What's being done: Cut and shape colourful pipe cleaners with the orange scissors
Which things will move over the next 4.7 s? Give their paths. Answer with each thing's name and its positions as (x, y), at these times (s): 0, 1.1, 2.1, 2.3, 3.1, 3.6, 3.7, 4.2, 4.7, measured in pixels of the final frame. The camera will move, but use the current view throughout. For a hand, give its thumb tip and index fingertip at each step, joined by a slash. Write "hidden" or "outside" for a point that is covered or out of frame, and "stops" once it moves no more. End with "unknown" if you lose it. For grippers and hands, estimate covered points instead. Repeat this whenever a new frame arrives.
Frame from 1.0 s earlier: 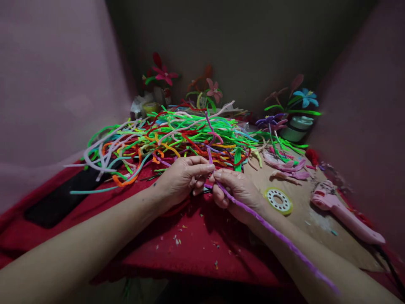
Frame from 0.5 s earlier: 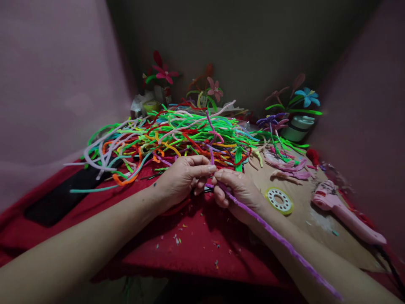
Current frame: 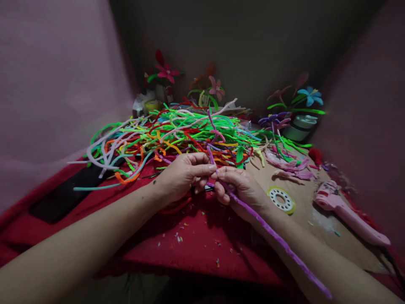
orange and yellow handled scissors: (202, 188) hidden (184, 172) (184, 174) (184, 178) (186, 184) (183, 183) (184, 181) (185, 193)
purple pipe cleaner: (261, 220) (245, 211) (263, 210) (261, 209) (268, 200) (271, 208) stops
right hand: (217, 174)/(214, 179) (219, 171)/(218, 175) (225, 179)/(221, 174) (224, 179)/(221, 172) (225, 180)/(221, 171) (220, 175)/(221, 175) (219, 176)/(219, 176) (219, 178)/(221, 180) (223, 171)/(224, 170)

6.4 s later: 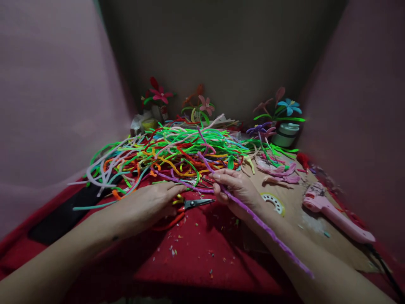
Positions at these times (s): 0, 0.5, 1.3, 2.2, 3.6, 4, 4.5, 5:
purple pipe cleaner: (253, 215) (214, 197) (182, 183) (182, 171) (205, 190) (205, 190) (205, 190) hidden
purple pipe cleaner: hidden hidden hidden hidden hidden (205, 163) (204, 174) (201, 187)
right hand: (213, 175)/(212, 177) (203, 191)/(204, 195) (196, 196)/(196, 204) (220, 186)/(213, 188) unknown

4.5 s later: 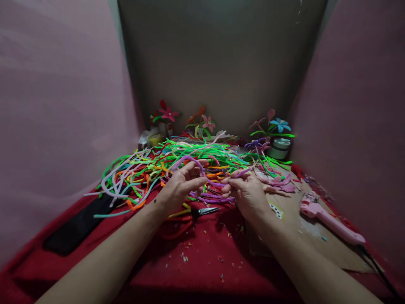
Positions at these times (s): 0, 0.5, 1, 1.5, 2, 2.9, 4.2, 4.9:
orange and yellow handled scissors: (190, 215) (190, 215) (190, 215) (190, 215) (190, 215) (190, 215) (195, 191) (195, 195)
purple pipe cleaner: (213, 182) (211, 193) (211, 192) (215, 216) (227, 223) (235, 207) stops
left hand: (206, 178)/(208, 166) (210, 179)/(211, 186) (203, 170)/(205, 179) (211, 178)/(205, 187) (200, 175)/(192, 185) (186, 178)/(184, 188) (181, 193)/(193, 184) (182, 201)/(193, 191)
right hand: (229, 180)/(236, 175) (216, 189)/(208, 198) (211, 196)/(210, 201) (205, 197)/(208, 200) (208, 204)/(209, 208) (223, 188)/(221, 192) (223, 189)/(222, 189) (221, 191)/(228, 194)

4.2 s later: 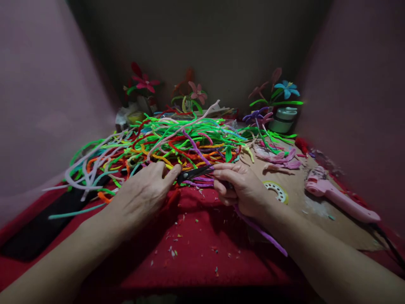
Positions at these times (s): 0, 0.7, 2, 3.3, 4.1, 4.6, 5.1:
orange and yellow handled scissors: (181, 177) (182, 182) (160, 164) (169, 165) (179, 172) (195, 181) (195, 182)
purple pipe cleaner: (228, 191) (228, 192) (225, 201) (263, 233) (282, 243) (285, 247) (283, 249)
left hand: (162, 181)/(179, 169) (166, 189)/(180, 176) (180, 175)/(179, 164) (194, 171)/(188, 155) (193, 179)/(195, 165) (191, 192)/(201, 171) (192, 191)/(201, 172)
right hand: (213, 173)/(214, 173) (212, 176)/(221, 179) (208, 175)/(200, 177) (199, 190)/(192, 199) (211, 171)/(210, 176) (220, 164)/(220, 167) (218, 166)/(219, 168)

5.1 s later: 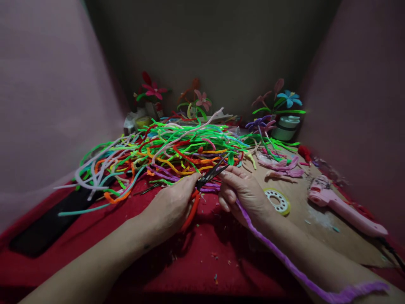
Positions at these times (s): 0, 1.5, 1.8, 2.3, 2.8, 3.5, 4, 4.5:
orange and yellow handled scissors: (198, 186) (200, 190) (192, 186) (193, 201) stops
purple pipe cleaner: (283, 258) (279, 236) (279, 238) (271, 222) (283, 240) (278, 259) (238, 254) (243, 242)
left hand: (194, 195)/(204, 176) (197, 201)/(212, 179) (195, 194)/(207, 184) (189, 203)/(201, 194) (203, 191)/(204, 193) (202, 182)/(203, 182) (175, 158)/(178, 164) (185, 165)/(179, 178)
right hand: (220, 171)/(221, 173) (215, 177)/(216, 179) (213, 178)/(216, 183) (213, 184)/(216, 191) (204, 190)/(206, 197) (202, 190)/(206, 200) (197, 199)/(194, 212) (195, 202)/(195, 203)

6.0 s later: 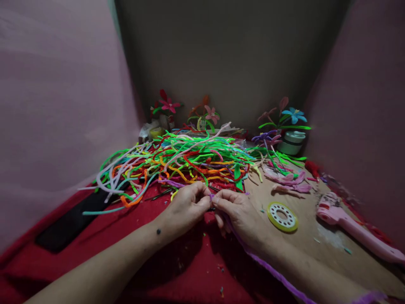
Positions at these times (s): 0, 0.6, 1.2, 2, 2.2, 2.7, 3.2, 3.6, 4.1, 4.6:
purple pipe cleaner: (275, 274) (276, 243) (259, 254) (203, 198) (196, 191) (181, 195) (179, 191) (184, 183) (185, 191) (192, 178)
left hand: (213, 199)/(210, 203) (213, 194)/(216, 190) (201, 175)/(199, 181) (177, 163)/(177, 152) (169, 158)/(171, 153) (158, 156)/(155, 155) (156, 155)/(153, 152) (176, 157)/(185, 157) (180, 161)/(183, 163) (188, 166)/(195, 177)
right hand: (210, 197)/(217, 209) (218, 194)/(218, 201) (212, 202)/(209, 208) (210, 208)/(204, 216) (211, 207)/(204, 215) (202, 220)/(200, 230) (202, 214)/(200, 223) (207, 206)/(204, 211) (201, 213)/(207, 225) (211, 203)/(208, 209)

